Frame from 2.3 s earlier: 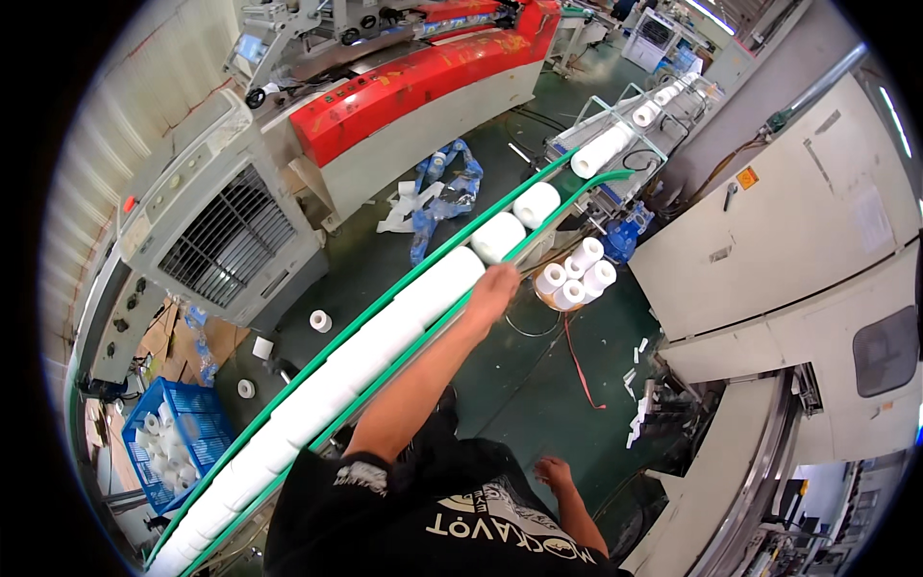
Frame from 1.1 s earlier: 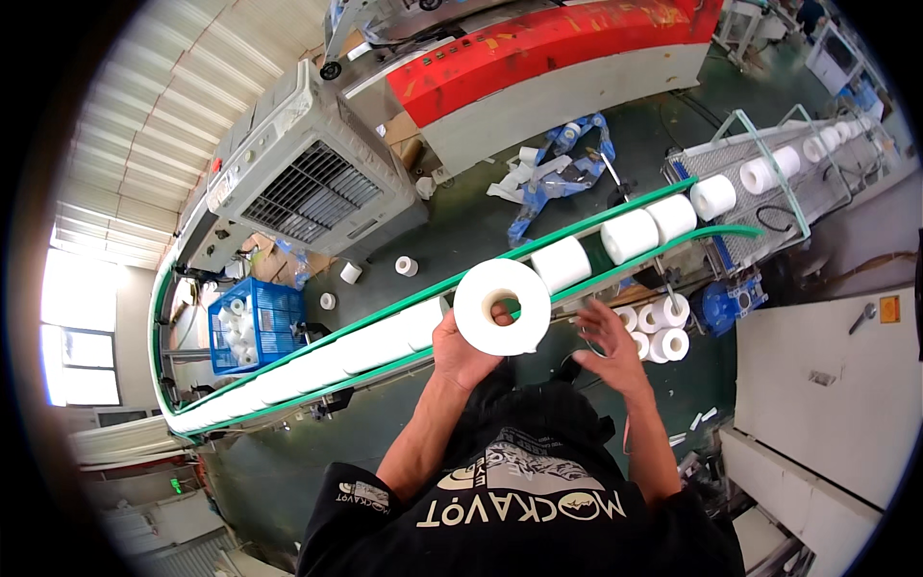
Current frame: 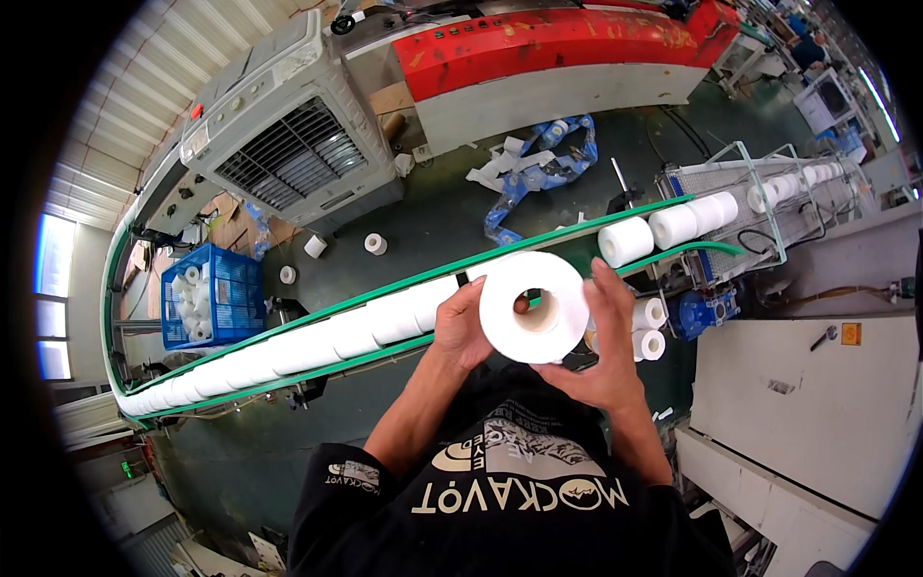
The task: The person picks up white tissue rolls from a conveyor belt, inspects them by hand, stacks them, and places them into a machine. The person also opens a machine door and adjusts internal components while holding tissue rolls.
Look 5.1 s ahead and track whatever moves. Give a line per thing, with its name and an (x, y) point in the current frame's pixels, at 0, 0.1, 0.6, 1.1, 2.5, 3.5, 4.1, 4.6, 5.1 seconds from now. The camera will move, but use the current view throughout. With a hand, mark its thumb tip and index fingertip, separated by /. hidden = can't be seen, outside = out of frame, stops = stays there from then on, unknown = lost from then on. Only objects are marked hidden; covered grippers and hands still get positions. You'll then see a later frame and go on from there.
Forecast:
white tissue roll: (534, 307) (537, 299) (577, 286) (558, 295) (622, 292) hidden hidden hidden hidden
white tissue roll: hidden hidden hidden hidden (492, 280) (537, 298) (534, 308) (510, 292) (667, 235)
left hand: (476, 276)/(520, 270) (481, 275)/(518, 262) (465, 311)/(479, 275) (499, 332)/(491, 277) (495, 263)/(473, 262) (487, 277)/(528, 270) (479, 273)/(527, 273) (485, 281)/(510, 272) (453, 344)/(459, 338)
right hand: (546, 353)/(590, 273) (548, 349)/(573, 282) (628, 296)/(598, 267) (609, 308)/(591, 262) (674, 289)/(638, 271) (544, 361)/(628, 265) (537, 366)/(611, 272) (535, 338)/(562, 280) (692, 236)/(697, 234)

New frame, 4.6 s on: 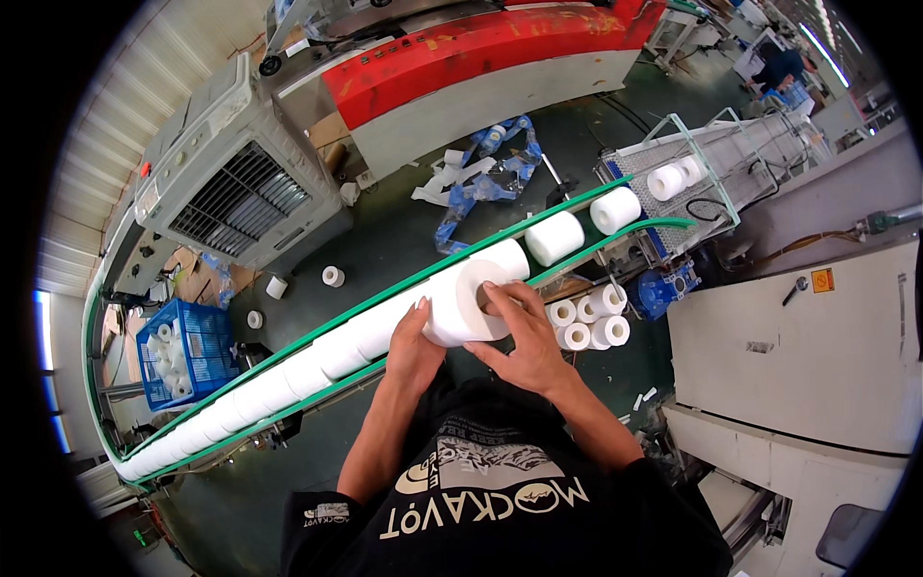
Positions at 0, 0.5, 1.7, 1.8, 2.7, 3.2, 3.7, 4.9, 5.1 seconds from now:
white tissue roll: (464, 303) (669, 200) (453, 546) stops
white tissue roll: (613, 330) (613, 330) (613, 330) (613, 330) (619, 339) (622, 370) (610, 410) (556, 440) (560, 385)
left hand: (421, 298)/(446, 284) (409, 363)/(416, 356) (403, 467)/(399, 460) (406, 471)/(403, 466) (482, 394)/(472, 382) (619, 394)/(610, 324) (617, 464)/(595, 362) (577, 481)/(546, 389) (569, 411)/(545, 346)
right hand: (476, 345)/(491, 284) (634, 217)/(640, 214) (615, 213)/(623, 203) (648, 242)/(655, 238) (628, 353)/(633, 339) (628, 406)/(641, 346) (628, 454)/(626, 369) (553, 465)/(595, 402) (553, 430)/(587, 359)

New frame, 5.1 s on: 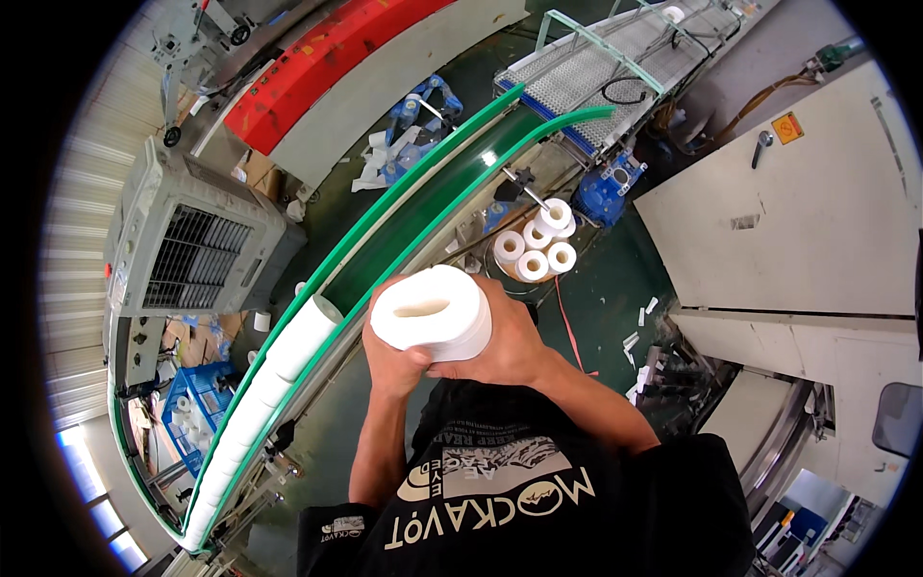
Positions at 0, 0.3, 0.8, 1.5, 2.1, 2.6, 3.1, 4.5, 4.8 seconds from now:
white tissue roll: (430, 314) (444, 327) (447, 407) (448, 292) (469, 346) (506, 374) (498, 309) (484, 303) (486, 305)
left hand: (418, 339)/(410, 277) (416, 323)/(418, 295) (423, 393)/(440, 358) (370, 292)/(427, 245) (434, 422)/(466, 299) (519, 437)/(529, 293) (525, 388)/(496, 256) (514, 337)/(444, 239) (517, 335)/(446, 245)
right hand: (435, 366)/(453, 276) (449, 356)/(467, 279) (459, 405)/(469, 358) (537, 282)/(500, 249) (568, 286)/(492, 289) (541, 275)/(478, 307) (493, 393)/(501, 266) (519, 299)/(487, 232) (516, 302)/(483, 235)

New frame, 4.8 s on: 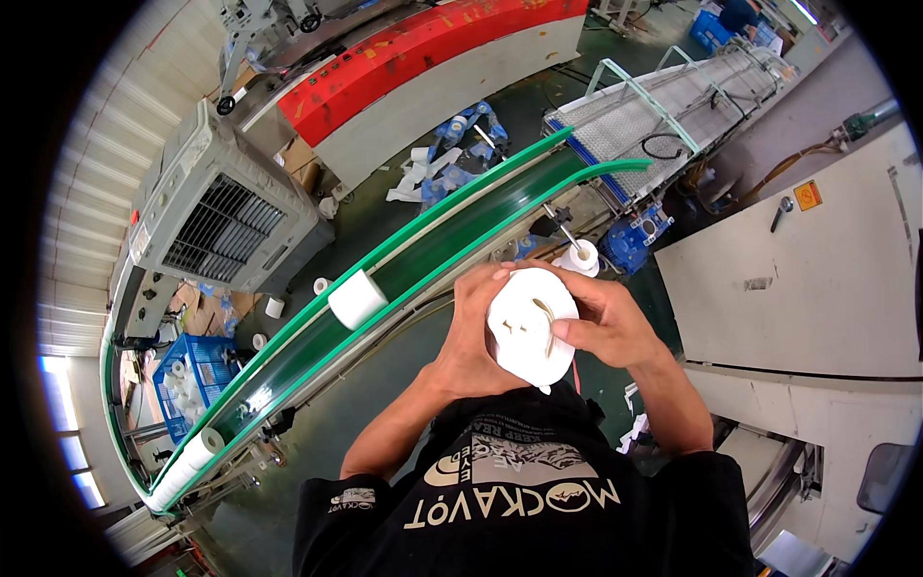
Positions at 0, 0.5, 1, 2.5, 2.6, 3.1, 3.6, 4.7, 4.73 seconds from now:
white tissue roll: (531, 326) (532, 329) (543, 326) (534, 284) (521, 294) (499, 406) (501, 388) (586, 306) (584, 305)
flattened cardboard core: hidden hidden hidden (589, 293) (576, 300) (587, 422) (590, 353) hidden hidden
left hand: (545, 360)/(504, 267) (547, 350)/(519, 279) (542, 352)/(543, 290) (500, 273)/(513, 246) (516, 300)/(513, 251) (497, 413)/(499, 355) (497, 394)/(491, 355) (577, 313)/(567, 292) (573, 310)/(566, 293)
right hand: (555, 327)/(533, 265) (556, 329)/(533, 274) (558, 321)/(544, 289) (585, 292)/(590, 286) (578, 300)/(579, 294) (617, 414)/(608, 388) (595, 366)/(594, 362) (603, 330)/(601, 289) (601, 329)/(603, 287)

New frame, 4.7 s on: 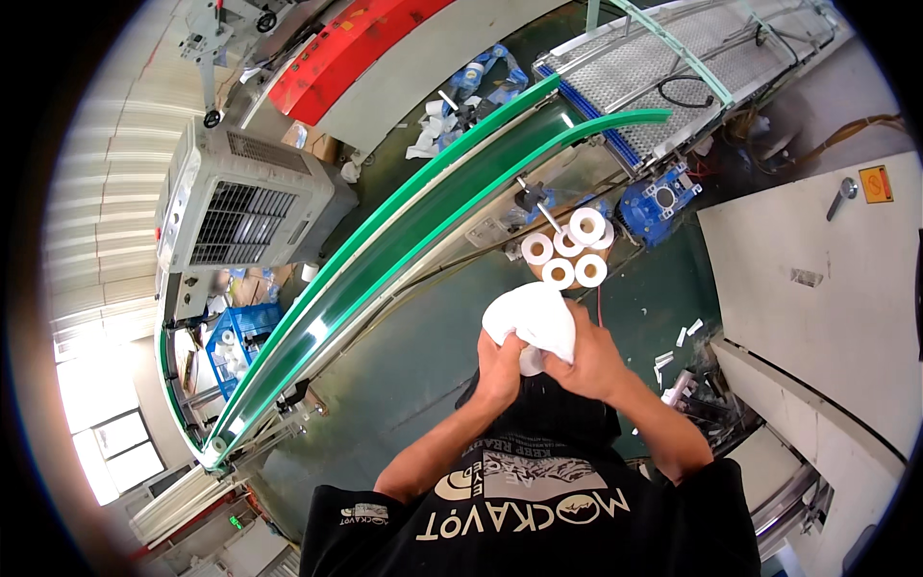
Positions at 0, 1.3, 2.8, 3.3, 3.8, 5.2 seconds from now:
white tissue roll: (529, 323) (556, 261) stops
white tissue roll: (586, 226) (604, 242) (605, 487) (597, 307) (597, 363) (589, 301)
left hand: (516, 328)/(517, 303) (557, 283)/(539, 244) (561, 498)/(594, 421) (587, 357)/(583, 255) (605, 419)/(582, 296) (576, 334)/(586, 247)
right hand: (546, 354)/(557, 302) (619, 250)/(626, 242) (594, 512)/(656, 450) (610, 349)/(638, 288) (591, 412)/(615, 316) (601, 352)/(643, 250)

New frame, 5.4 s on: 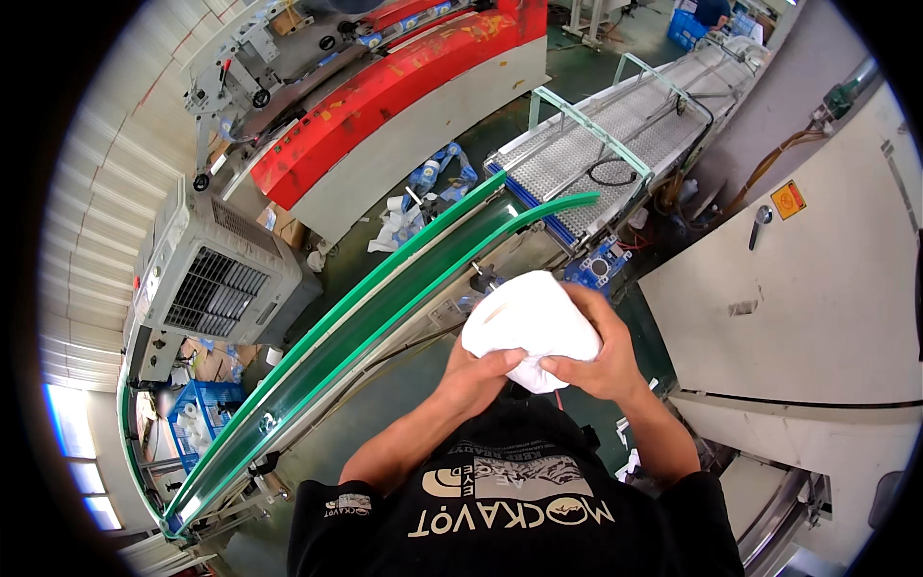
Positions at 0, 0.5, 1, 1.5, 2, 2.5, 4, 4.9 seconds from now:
white tissue roll: (529, 329) (529, 430) (538, 391) (530, 390) (526, 377) (515, 337) (500, 341) (483, 349)
left hand: (521, 360)/(518, 299) (514, 437)/(530, 391) (510, 430)/(543, 359) (527, 420)/(555, 345) (542, 393)/(534, 321) (544, 371)/(516, 292) (517, 376)/(489, 296) (474, 339)/(487, 334)
right hand: (549, 367)/(563, 288) (546, 445)/(538, 412) (564, 403)/(548, 369) (548, 418)/(541, 388) (546, 413)/(535, 376) (505, 394)/(522, 332) (498, 349)/(507, 289) (486, 404)/(505, 371)

